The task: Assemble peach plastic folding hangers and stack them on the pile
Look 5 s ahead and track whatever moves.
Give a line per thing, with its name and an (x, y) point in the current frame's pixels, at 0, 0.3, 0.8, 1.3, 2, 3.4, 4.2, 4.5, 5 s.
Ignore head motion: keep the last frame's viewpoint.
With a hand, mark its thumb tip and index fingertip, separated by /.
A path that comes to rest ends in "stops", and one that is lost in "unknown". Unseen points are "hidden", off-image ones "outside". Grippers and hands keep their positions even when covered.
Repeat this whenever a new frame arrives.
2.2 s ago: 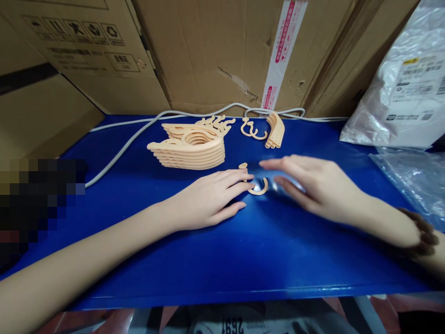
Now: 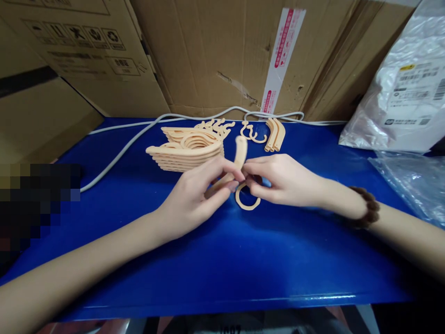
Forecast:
peach plastic hanger hook: (243, 196) (243, 196) (280, 164) (274, 165) (271, 168) (266, 172) stops
peach curved hanger arm: (236, 167) (240, 181) (239, 190) (234, 191) (234, 195) (230, 192) (224, 192) stops
left hand: (236, 183)/(240, 181) (232, 190)/(233, 188) (243, 193)/(242, 187) (235, 195)/(231, 198) (234, 198)/(231, 203) (244, 200)/(253, 182) (239, 196)/(253, 179) (238, 196)/(255, 179) (239, 202)/(253, 189)
right hand: (249, 186)/(248, 189) (254, 182)/(256, 187) (268, 162)/(263, 162) (265, 173)/(262, 172) (266, 173)/(268, 174) (264, 180)/(252, 151) (269, 179)/(258, 150) (270, 180)/(260, 149) (268, 181)/(257, 152)

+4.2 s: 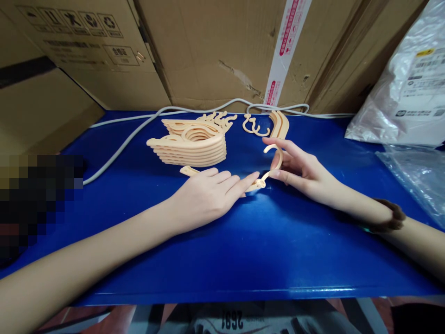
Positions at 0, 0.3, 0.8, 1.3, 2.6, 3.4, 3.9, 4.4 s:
peach plastic hanger hook: (274, 163) (275, 162) (273, 164) (273, 167) (272, 150) (257, 146) (256, 147) (252, 147)
peach curved hanger arm: (226, 185) (226, 186) (225, 188) (228, 192) (243, 190) (231, 194) (233, 196) (228, 194)
peach curved hanger arm: hidden hidden hidden hidden (284, 126) (298, 116) (279, 161) (274, 177)
left hand: (241, 189)/(255, 172) (240, 189)/(258, 172) (241, 195)/(256, 182) (249, 200)/(254, 186) (271, 184)/(268, 178) (262, 169)/(261, 171) (266, 171)/(261, 174) (258, 165)/(255, 168)
right hand: (272, 172)/(261, 142) (274, 173)/(263, 141) (271, 174)/(260, 144) (272, 174)/(259, 147) (285, 119)/(289, 127) (294, 110)/(298, 104) (276, 161)/(269, 166) (267, 183)/(271, 183)

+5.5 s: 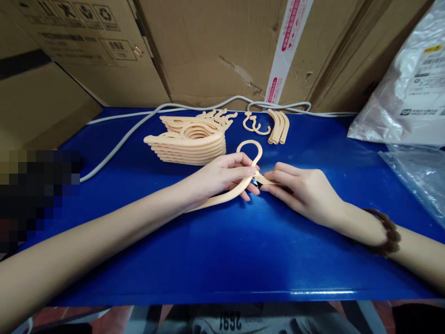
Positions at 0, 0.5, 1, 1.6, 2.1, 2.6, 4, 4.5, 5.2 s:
peach plastic hanger hook: (254, 155) (252, 147) (255, 148) (255, 150) (256, 150) (258, 151) (263, 161) (258, 161) (258, 163)
peach curved hanger arm: (225, 197) (227, 195) (228, 196) (229, 197) (229, 197) (232, 198) (215, 182) (218, 187) (219, 188)
peach curved hanger arm: (275, 184) (274, 184) (274, 184) (274, 186) (274, 186) (275, 186) (281, 170) (265, 158) (265, 161)
left hand: (259, 170)/(257, 171) (258, 170)/(256, 171) (259, 167)/(267, 169) (258, 169)/(268, 171) (259, 169)/(269, 171) (260, 172)/(270, 174) (257, 192)/(242, 189) (256, 195)/(243, 192) (254, 196)/(247, 193)
right hand: (266, 187)/(263, 184) (266, 186)/(263, 187) (270, 185)/(264, 182) (270, 189)/(271, 190) (270, 190)/(271, 192) (268, 189)/(267, 188) (267, 186)/(276, 171) (267, 187)/(274, 163) (268, 192)/(260, 178)

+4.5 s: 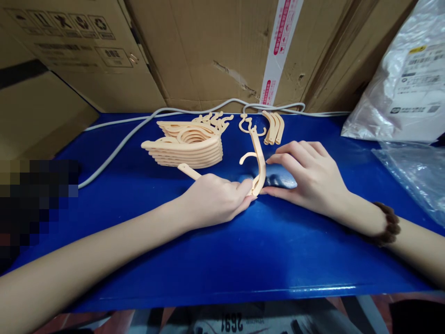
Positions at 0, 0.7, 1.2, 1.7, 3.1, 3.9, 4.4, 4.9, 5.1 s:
peach plastic hanger hook: (253, 162) (254, 164) (256, 165) (259, 164) (267, 166) (265, 161) (270, 160) stops
peach curved hanger arm: (215, 188) (216, 190) (220, 190) (253, 199) (267, 187) (261, 186) stops
peach curved hanger arm: (260, 159) (260, 161) (264, 163) (262, 154) (265, 159) (265, 156) (272, 154) stops
small peach plastic hanger clip: hidden hidden hidden hidden hidden hidden (202, 118) (202, 120) (208, 102)
left hand: (253, 195)/(239, 193) (251, 196)/(244, 193) (249, 201)/(243, 200) (247, 204)/(245, 202) (253, 190)/(258, 181) (223, 95)/(210, 94) (222, 118)/(200, 117) (218, 120)/(200, 119) (213, 93)/(206, 99)
right hand: (263, 187)/(269, 163) (264, 191)/(256, 179) (265, 188)/(264, 183) (269, 176)/(271, 175) (281, 162)/(278, 162) (261, 191)/(257, 188) stops

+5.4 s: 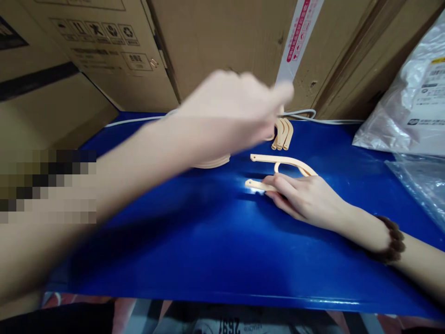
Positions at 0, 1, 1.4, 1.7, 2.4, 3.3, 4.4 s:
peach plastic hanger hook: (281, 167) (284, 160) (286, 162) (286, 162) (290, 161) (284, 165) (284, 165)
peach curved hanger arm: (282, 160) (289, 152) (289, 151) (289, 153) (293, 150) (289, 153) (288, 154)
small peach plastic hanger clip: (225, 118) (252, 181) (248, 185) (251, 184) (249, 182) (248, 188) (249, 187)
left hand: (267, 110)/(262, 108) (253, 182)/(250, 178) (251, 189)/(251, 176) (250, 187)/(243, 187) (248, 184)/(239, 191) (248, 194)/(237, 190) (246, 191)/(234, 188)

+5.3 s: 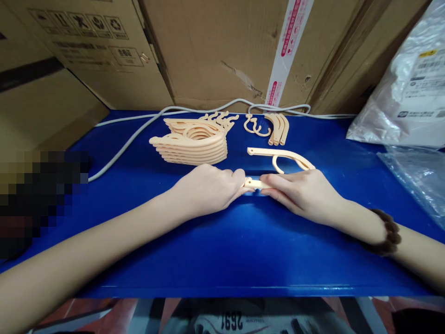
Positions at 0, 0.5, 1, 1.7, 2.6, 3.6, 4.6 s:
peach plastic hanger hook: (279, 162) (280, 163) (277, 165) (278, 165) (278, 164) (283, 160) (279, 152)
peach curved hanger arm: (273, 186) (273, 187) (272, 187) (273, 190) (273, 189) (275, 184) (277, 176)
peach curved hanger arm: (281, 153) (282, 153) (278, 157) (280, 156) (280, 154) (285, 151) (277, 140)
right hand: (264, 191)/(262, 185) (266, 191)/(263, 185) (266, 192)/(260, 187) (268, 195)/(263, 188) (268, 192)/(263, 187) (269, 187)/(263, 181) (291, 151)/(285, 151)

